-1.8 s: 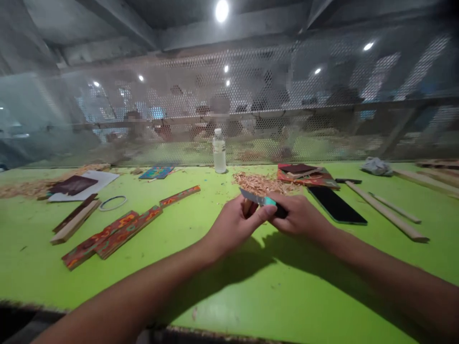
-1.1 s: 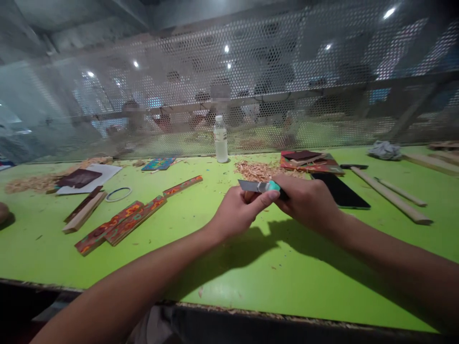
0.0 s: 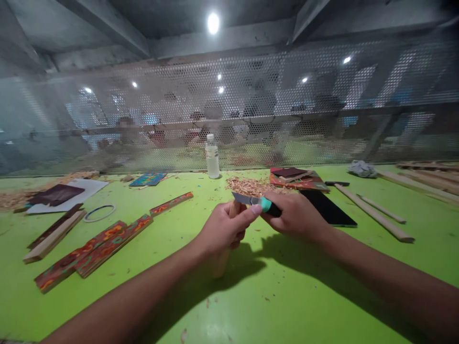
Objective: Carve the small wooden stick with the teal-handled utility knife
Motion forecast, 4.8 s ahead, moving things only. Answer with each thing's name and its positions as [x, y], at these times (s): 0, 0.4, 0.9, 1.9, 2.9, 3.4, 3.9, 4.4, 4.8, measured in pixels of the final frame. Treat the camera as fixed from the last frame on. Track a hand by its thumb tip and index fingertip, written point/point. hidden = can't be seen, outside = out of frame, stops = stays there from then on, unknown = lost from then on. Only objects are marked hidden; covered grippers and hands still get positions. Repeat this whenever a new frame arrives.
teal and black utility knife: [265, 204] [263, 208] [264, 205] [266, 203] [263, 211] [260, 213] [262, 207] [268, 196] [265, 208]
small wooden stick: [229, 229] [235, 219] [236, 213] [237, 214] [236, 220] [235, 222] [236, 215] stops
left hand: [269, 209]/[243, 221] [274, 215]/[250, 229] [262, 202]/[247, 234] [257, 201]/[243, 230] [272, 219]/[262, 229] [264, 213]/[255, 237] [260, 204]/[253, 236] [264, 214]/[247, 227] [266, 214]/[247, 228]
right hand: [262, 209]/[270, 212] [263, 212]/[269, 216] [261, 206]/[268, 213] [262, 204]/[273, 211] [270, 216]/[270, 219] [264, 214]/[266, 222] [263, 208]/[266, 215] [264, 195]/[270, 202] [265, 209]/[270, 215]

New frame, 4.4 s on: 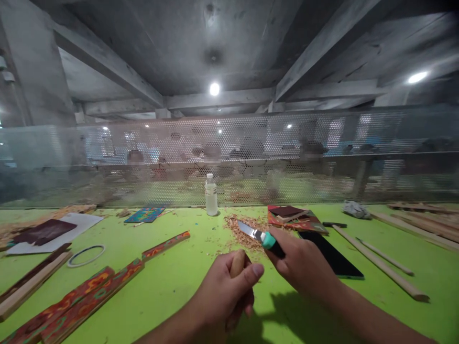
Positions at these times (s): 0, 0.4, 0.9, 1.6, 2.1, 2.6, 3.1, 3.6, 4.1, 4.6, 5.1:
teal and black utility knife: [268, 241] [266, 255] [263, 258] [265, 251] [259, 248] [257, 251] [262, 240] [257, 249] [256, 252] [261, 243] [258, 251]
small wooden stick: [237, 266] [238, 267] [237, 269] [236, 261] [231, 256] [230, 259] [229, 251] [229, 255] [229, 258] [230, 251] [232, 261]
left hand: [265, 263]/[248, 278] [266, 264]/[249, 281] [263, 259]/[243, 283] [254, 249]/[245, 283] [250, 246]/[246, 260] [248, 247]/[236, 270] [245, 241]/[234, 265] [246, 245]/[243, 258] [248, 246]/[242, 264] [246, 243]/[233, 267] [259, 253]/[239, 275]
right hand: [264, 240]/[270, 248] [266, 255]/[272, 263] [263, 259]/[270, 267] [261, 250]/[269, 258] [253, 252]/[265, 259] [250, 260]/[262, 263] [256, 249]/[266, 252] [251, 258]/[259, 260] [251, 261]/[258, 263] [254, 252]/[260, 251] [254, 260]/[265, 266]

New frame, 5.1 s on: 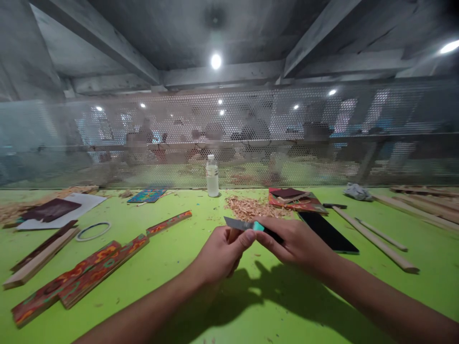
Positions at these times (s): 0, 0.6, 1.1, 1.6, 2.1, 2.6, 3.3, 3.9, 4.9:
teal and black utility knife: [258, 227] [257, 230] [257, 229] [262, 218] [257, 227] [258, 228] [264, 217] [260, 223] [258, 225]
small wooden stick: [232, 236] [231, 238] [231, 236] [232, 231] [232, 235] [232, 236] [234, 225] [231, 234] [230, 233]
left hand: [260, 229]/[239, 249] [260, 229]/[243, 249] [259, 225]/[241, 249] [252, 221]/[238, 243] [253, 224]/[242, 245] [255, 225]/[249, 244] [244, 220]/[244, 236] [248, 223]/[245, 232] [250, 223]/[241, 237]
right hand: [254, 235]/[264, 241] [253, 242]/[255, 237] [252, 240]/[254, 233] [258, 228]/[261, 225] [253, 238]/[259, 236] [255, 236]/[262, 240] [259, 222]/[266, 227] [255, 232]/[261, 233] [252, 237]/[261, 233]

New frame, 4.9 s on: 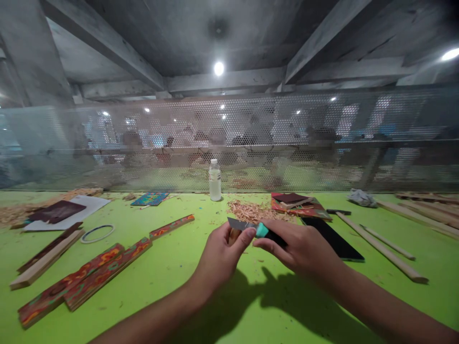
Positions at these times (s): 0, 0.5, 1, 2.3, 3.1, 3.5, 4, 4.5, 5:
teal and black utility knife: [262, 230] [265, 224] [262, 228] [267, 220] [258, 234] [264, 223] [259, 232] [262, 227] [264, 225]
left hand: [254, 228]/[244, 242] [246, 225]/[239, 242] [252, 230]/[247, 235] [249, 226]/[236, 243] [250, 228]/[242, 243] [247, 225]/[235, 243] [250, 229]/[243, 244] [250, 228]/[236, 248] [252, 231]/[246, 242]
right hand: [256, 242]/[264, 238] [260, 231]/[266, 233] [258, 235]/[265, 238] [260, 227]/[270, 231] [251, 242]/[264, 245] [257, 231]/[266, 234] [252, 240]/[262, 243] [256, 233]/[264, 237] [260, 231]/[267, 237]

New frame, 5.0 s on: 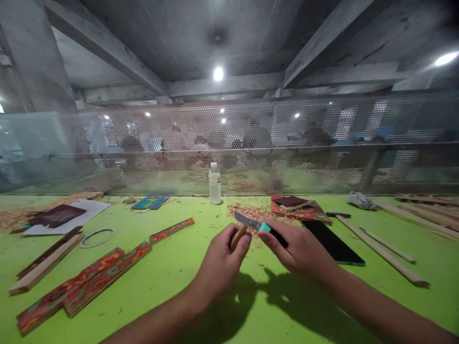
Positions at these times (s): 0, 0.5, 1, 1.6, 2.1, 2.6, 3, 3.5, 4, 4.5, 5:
teal and black utility knife: [264, 228] [263, 235] [260, 237] [266, 228] [261, 235] [259, 237] [268, 227] [267, 244] [277, 235] [264, 245] [265, 235]
small wooden stick: [237, 238] [237, 242] [232, 242] [233, 237] [235, 242] [234, 241] [240, 241] [250, 252] [241, 238] [236, 245] [240, 245]
left hand: [253, 234]/[247, 246] [260, 238]/[253, 244] [256, 234]/[246, 249] [249, 226]/[241, 253] [251, 231]/[250, 241] [249, 229]/[249, 242] [257, 241]/[247, 251] [279, 289]/[262, 246] [251, 239]/[251, 250] [233, 217]/[242, 257] [240, 220]/[242, 262]
right hand: [260, 235]/[267, 241] [258, 244]/[267, 247] [254, 248]/[259, 241] [260, 239]/[263, 232] [258, 244]/[264, 245] [255, 248]/[257, 239] [265, 235]/[265, 235] [263, 255]/[261, 253] [269, 220]/[257, 239] [257, 232]/[261, 256] [249, 235]/[265, 251]

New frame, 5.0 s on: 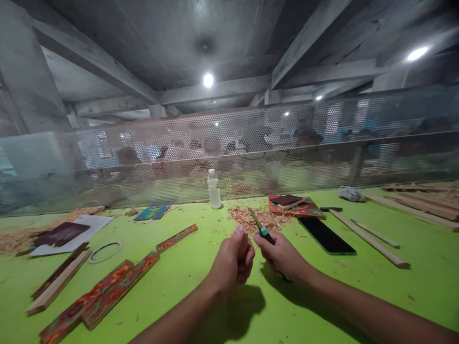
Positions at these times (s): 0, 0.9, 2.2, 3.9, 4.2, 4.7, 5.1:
teal and black utility knife: [265, 235] [371, 330] [362, 325] [369, 340] [329, 319] [239, 273] [241, 304]
small wooden stick: [242, 247] [195, 321] [205, 294] outside outside [211, 335] outside
left hand: [240, 223]/[246, 261] [184, 299]/outside [194, 271]/[212, 309] [195, 321]/[207, 325] [202, 328]/[211, 309] [228, 320]/[225, 311] [237, 316]/[233, 313]
right hand: [250, 236]/[266, 250] [323, 309]/[333, 334] [322, 307]/[335, 337] [325, 321]/outside [301, 314]/[318, 343] [245, 284]/[245, 286] [254, 313]/[255, 313]

